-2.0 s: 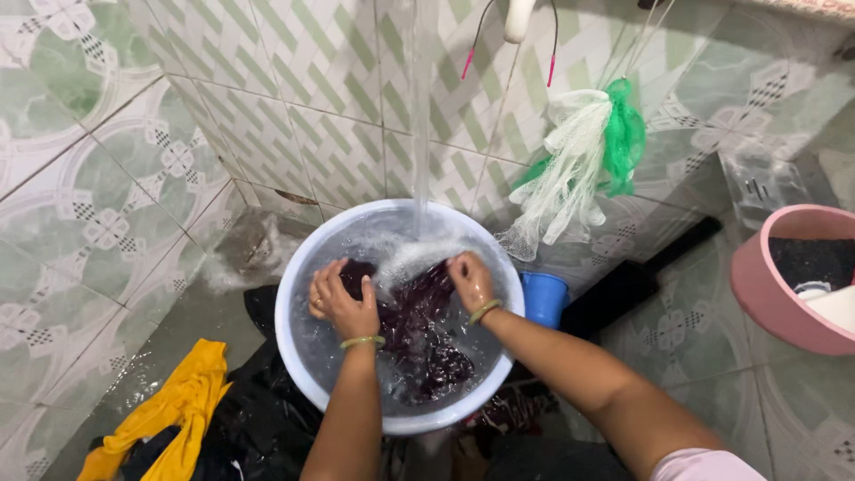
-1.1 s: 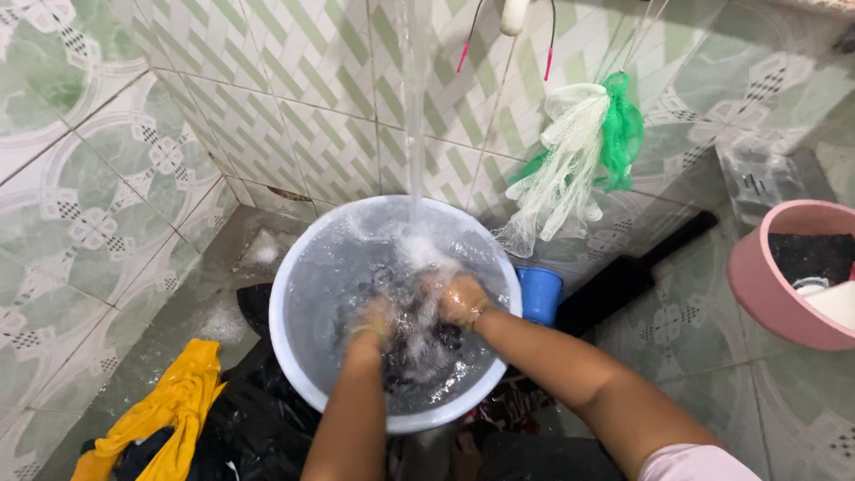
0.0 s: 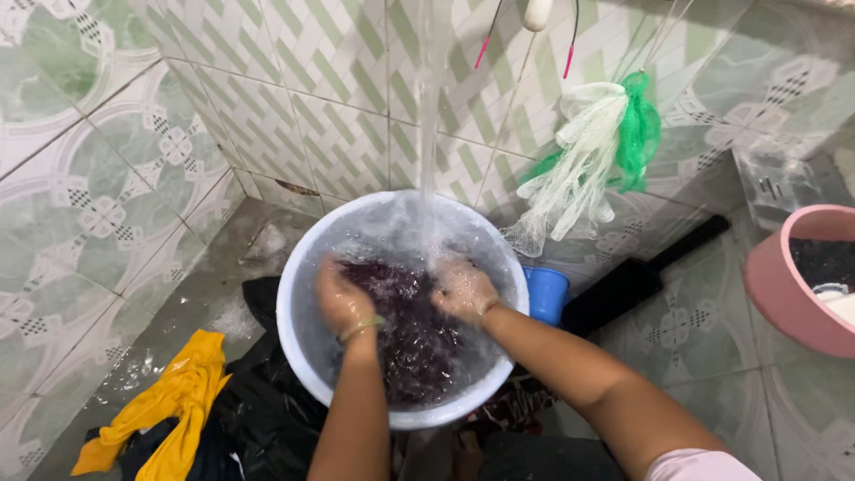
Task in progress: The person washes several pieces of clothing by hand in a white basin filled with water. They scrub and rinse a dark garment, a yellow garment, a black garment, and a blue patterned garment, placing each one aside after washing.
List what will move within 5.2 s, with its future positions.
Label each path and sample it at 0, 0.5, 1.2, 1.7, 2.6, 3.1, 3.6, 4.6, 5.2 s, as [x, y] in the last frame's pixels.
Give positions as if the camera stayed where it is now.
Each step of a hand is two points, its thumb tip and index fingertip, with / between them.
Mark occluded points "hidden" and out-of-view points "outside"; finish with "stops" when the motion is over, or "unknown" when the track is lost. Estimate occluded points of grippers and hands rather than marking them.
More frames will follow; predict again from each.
dark maroon garment: [407, 321] [411, 323] [409, 304] [399, 270] [404, 324] [405, 297] [402, 301] [404, 306] [344, 239]
left hand: [336, 265]/[338, 265] [411, 300]/[381, 271] [363, 292]/[348, 267] [290, 265]/[311, 246] [395, 316]/[394, 297] [390, 288]/[366, 273] [376, 320]/[377, 308] [354, 374]/[392, 333] [1, 129]/[29, 43]
right hand: [435, 292]/[434, 269] [441, 305]/[439, 270] [474, 218]/[454, 214] [506, 231]/[474, 197] [430, 326]/[428, 314] [419, 288]/[409, 257] [428, 318]/[419, 291] [461, 310]/[456, 300] [521, 23]/outside

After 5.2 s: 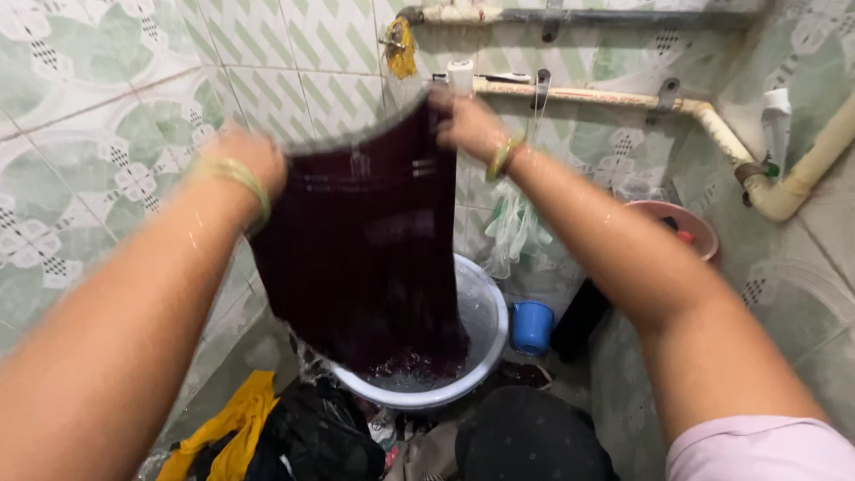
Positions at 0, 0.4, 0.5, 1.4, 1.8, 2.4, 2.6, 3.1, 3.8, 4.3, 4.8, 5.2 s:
dark maroon garment: [367, 247] [391, 215] [400, 203] [413, 354] [417, 301] [419, 356] [419, 369] [412, 316] [420, 348] [416, 363] [417, 359] [417, 354]

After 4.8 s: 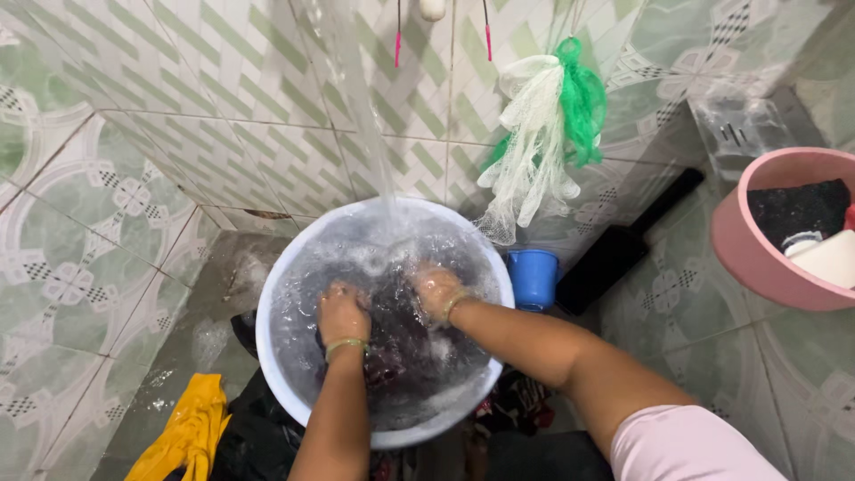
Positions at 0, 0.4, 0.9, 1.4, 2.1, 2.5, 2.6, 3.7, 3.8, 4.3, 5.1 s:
dark maroon garment: [395, 334] [394, 329] [391, 325] [380, 299] [389, 327] [383, 321] [390, 318] [382, 294] [388, 307] [381, 298] [392, 317]
left hand: [362, 311]/[352, 294] [348, 317]/[341, 284] [358, 317]/[358, 290] [281, 313]/[299, 275] [383, 388]/[386, 341] [383, 360]/[386, 342] [382, 354]/[383, 339] [371, 313]/[378, 287] [356, 296]/[358, 268] [368, 319]/[352, 304] [337, 348]/[329, 335]
right hand: [423, 298]/[417, 284] [416, 262]/[412, 244] [425, 301]/[417, 277] [464, 246]/[430, 216] [459, 333]/[405, 299] [418, 346]/[410, 326] [418, 341]/[415, 323] [409, 297]/[405, 303] [408, 272]/[395, 274] [420, 301]/[403, 286] [481, 285]/[441, 256]

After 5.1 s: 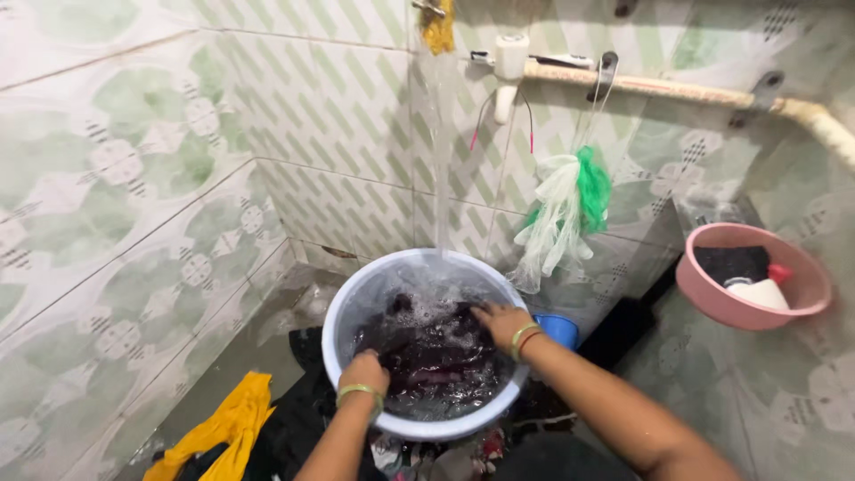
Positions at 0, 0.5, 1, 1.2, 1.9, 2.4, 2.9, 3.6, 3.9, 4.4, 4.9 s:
dark maroon garment: [427, 350] [399, 315] [391, 276] [422, 357] [429, 394] [431, 356] [429, 371] [362, 424] [351, 442] outside outside
left hand: [379, 368]/[374, 359] [294, 219]/[279, 212] [257, 171]/[257, 155] [365, 351]/[377, 353] [419, 376]/[416, 372] [406, 350]/[412, 326] [384, 375]/[394, 340] [271, 470]/[309, 409] [203, 448]/[221, 436] outside outside
right hand: [504, 334]/[473, 306] [496, 179]/[476, 161] [487, 133]/[489, 95] [469, 282]/[464, 260] [439, 365]/[437, 349] [451, 352]/[443, 323] [466, 347]/[453, 320] [357, 394]/[357, 385] outside outside/[288, 426] outside/[186, 459]

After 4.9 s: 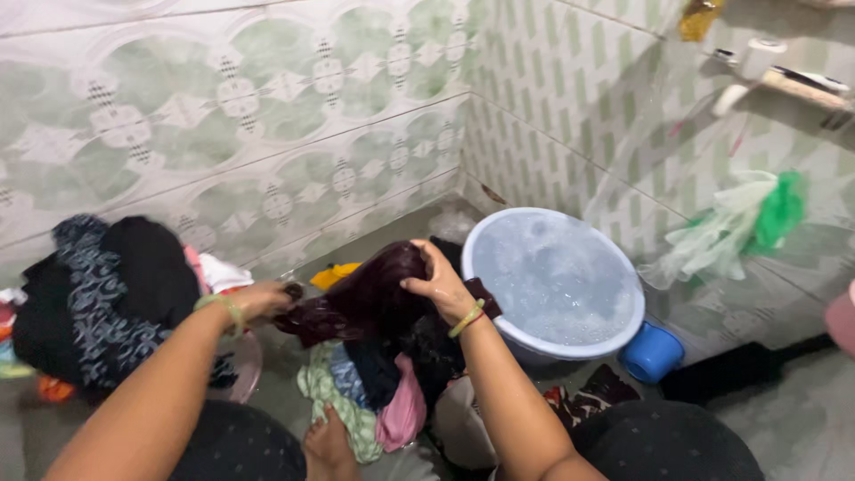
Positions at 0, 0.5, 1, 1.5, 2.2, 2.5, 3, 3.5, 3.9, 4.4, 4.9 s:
dark maroon garment: [374, 297] [347, 341] [309, 324] [159, 317] [167, 306] [169, 294] [162, 298] stops
yellow garment: [334, 275] [334, 275] [334, 275] [334, 275] [334, 275] [334, 275] [334, 275] [334, 275] [334, 275] [387, 278] [429, 288]
left hand: [286, 313]/[287, 295] [352, 315]/[356, 274] [311, 285]/[291, 259] [129, 232]/[90, 209] [152, 279]/[133, 250] [161, 275]/[148, 250] [363, 309]/[357, 300] [406, 363]/[399, 346] [387, 322]/[372, 306] [411, 312]/[407, 308] [441, 292]/[439, 291]
right hand: [405, 287]/[405, 250] [343, 316]/[349, 277] [312, 366]/[338, 302] [137, 317]/[151, 267] [265, 347]/[245, 319] [455, 297]/[443, 283] [501, 291]/[496, 274] [508, 289]/[504, 270] [529, 293]/[527, 275] [509, 307]/[503, 287] [459, 297]/[449, 278]

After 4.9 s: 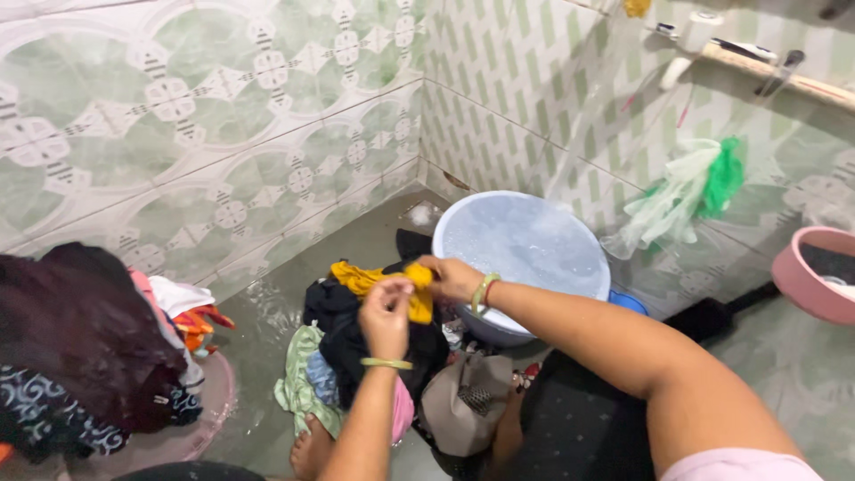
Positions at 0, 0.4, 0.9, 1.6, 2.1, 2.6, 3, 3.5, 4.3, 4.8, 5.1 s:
yellow garment: [394, 283] [425, 244] [502, 230] [505, 263] [526, 293] [513, 300] [514, 315] [521, 271] [506, 300] [512, 245] [497, 249]
left hand: [405, 287]/[403, 286] [408, 313]/[373, 286] [446, 239]/[440, 225] [525, 315]/[519, 266] [514, 289]/[505, 273] [510, 255]/[507, 259] [503, 285]/[498, 283] [474, 249]/[478, 243] [499, 292]/[499, 282] [506, 266]/[500, 254] [497, 282]/[486, 273]
right hand: [424, 289]/[413, 271] [481, 202]/[474, 174] [597, 167]/[616, 150] [532, 301]/[529, 263] [521, 290]/[521, 285] [522, 278]/[526, 258] [522, 276]/[524, 268] [558, 222]/[557, 211] [517, 275]/[515, 271] [512, 284]/[514, 260] [515, 270]/[518, 262]

